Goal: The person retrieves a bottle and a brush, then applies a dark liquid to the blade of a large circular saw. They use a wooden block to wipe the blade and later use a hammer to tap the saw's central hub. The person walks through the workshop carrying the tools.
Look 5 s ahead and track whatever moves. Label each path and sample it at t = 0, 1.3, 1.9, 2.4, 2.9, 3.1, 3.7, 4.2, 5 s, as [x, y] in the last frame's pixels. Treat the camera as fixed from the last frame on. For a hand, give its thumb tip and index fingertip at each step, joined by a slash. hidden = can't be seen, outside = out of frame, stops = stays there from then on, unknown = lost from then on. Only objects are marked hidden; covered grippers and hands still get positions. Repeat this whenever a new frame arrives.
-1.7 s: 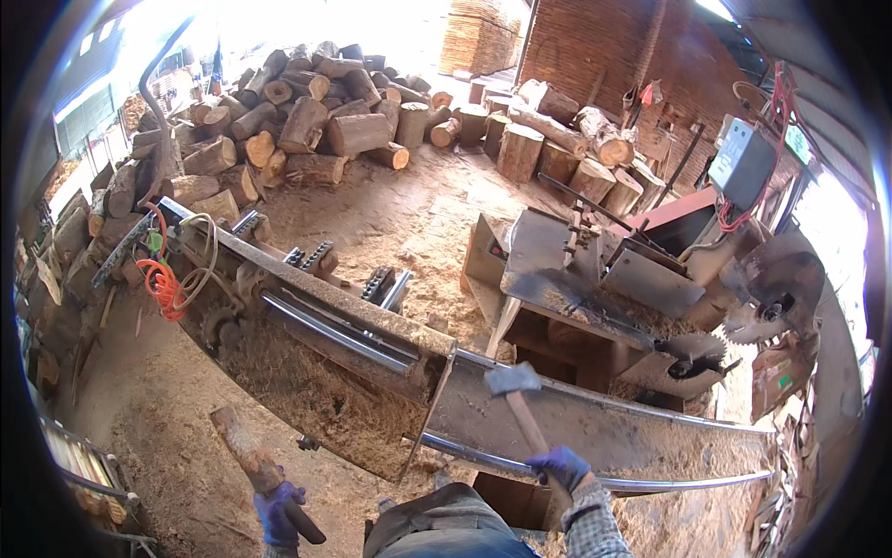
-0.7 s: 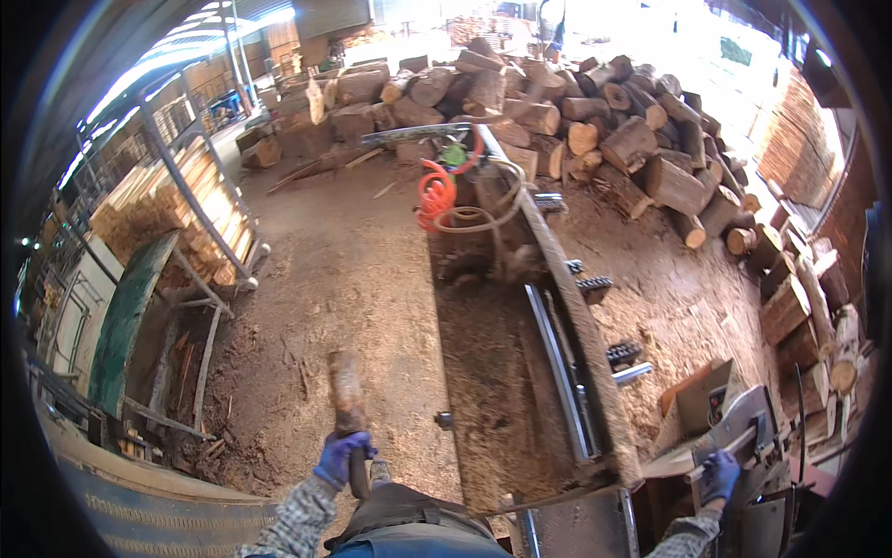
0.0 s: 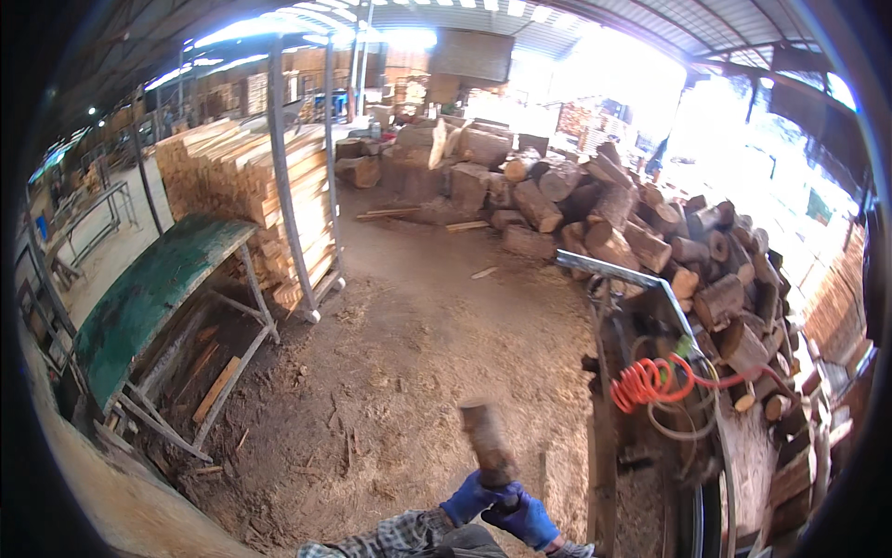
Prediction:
rusty broad-bladed cleaver: [491, 452] hidden [382, 179] [327, 164] [289, 155] [277, 158] [219, 169] [172, 184] [108, 213]
left hand: [511, 489]/[513, 471] [378, 227]/[380, 229] [362, 189]/[364, 197] [301, 188]/[305, 191] [273, 201]/[272, 204] [252, 177]/[254, 178] [209, 195]/[214, 195] [168, 190]/[168, 192] [129, 231]/[131, 232]
right hand: [487, 511]/[494, 495] [442, 262]/[446, 265] [385, 185]/[388, 188] [354, 179]/[356, 181] [296, 156]/[297, 159] [280, 158]/[281, 160] [222, 168]/[223, 171] [185, 181]/[187, 183] [113, 212]/[114, 212]

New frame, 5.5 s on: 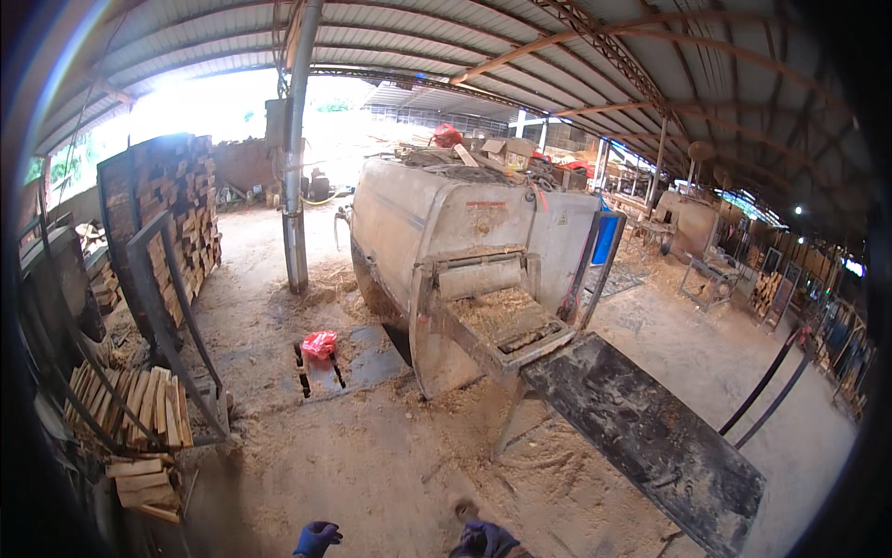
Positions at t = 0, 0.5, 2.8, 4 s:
rusty broad-bladed cleaver: [468, 519] [524, 193] hidden hidden
left hand: [333, 529]/[338, 530] [361, 484]/[361, 487] unknown
right hand: [471, 528]/[472, 531] [531, 214]/[530, 221] unknown

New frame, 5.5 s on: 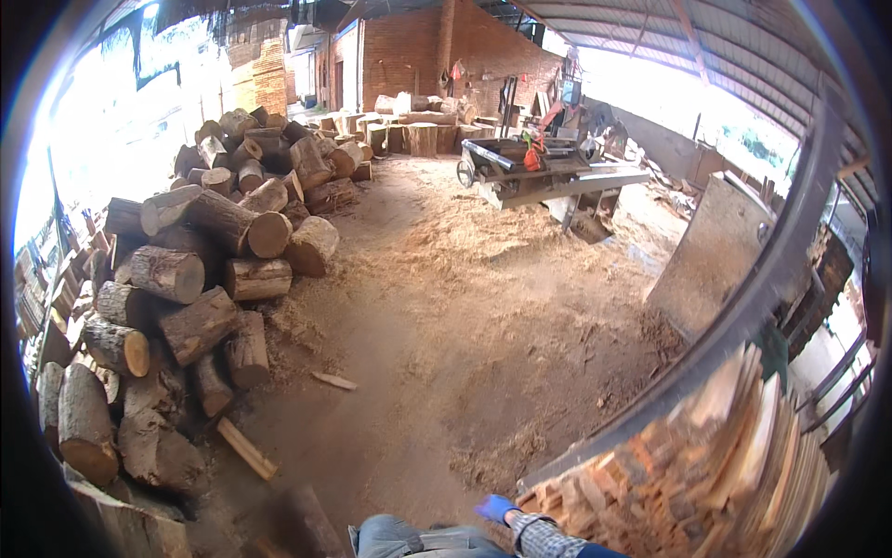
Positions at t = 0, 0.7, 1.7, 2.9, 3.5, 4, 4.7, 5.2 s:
axe-like hammer with wooden handle: hidden hidden hidden [536, 138] [536, 138] [536, 143] [487, 126] [497, 154]
left hand: [350, 552]/outside [330, 308]/[329, 313] [340, 204]/[337, 210] [424, 145]/[423, 148] [447, 161]/[444, 164] [468, 156]/[467, 160] [447, 154]/[446, 157] [447, 151]/[447, 155]
right hand: [472, 511]/[480, 513] [444, 394]/[449, 402] [411, 246]/[409, 252] [453, 170]/[459, 175] [544, 149]/[548, 145] [548, 149]/[551, 149] [489, 132]/[489, 135] [494, 162]/[495, 165]

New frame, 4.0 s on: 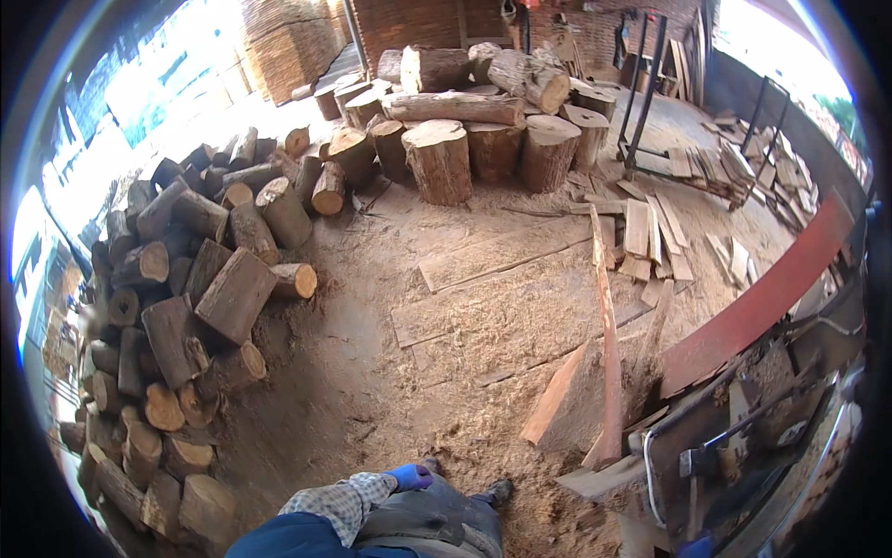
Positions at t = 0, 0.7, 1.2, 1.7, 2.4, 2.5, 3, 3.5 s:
axe-like hammer with wooden handle: [694, 495] [520, 444] [570, 415] [577, 413] hidden hidden hidden hidden
left hand: [432, 481]/[430, 483] [363, 463]/[364, 467] [343, 488]/[347, 494] [356, 487]/[362, 492] [300, 505]/[317, 515] [294, 506]/[310, 512] [308, 502]/[313, 502] [256, 473]/[270, 472]
right hand: [704, 529]/[713, 527] [519, 480]/[514, 485] [545, 446]/[546, 453] [515, 465]/[523, 465] [399, 418]/[406, 420] [374, 413]/[383, 415] [343, 396]/[348, 396] [305, 372]/[312, 373]

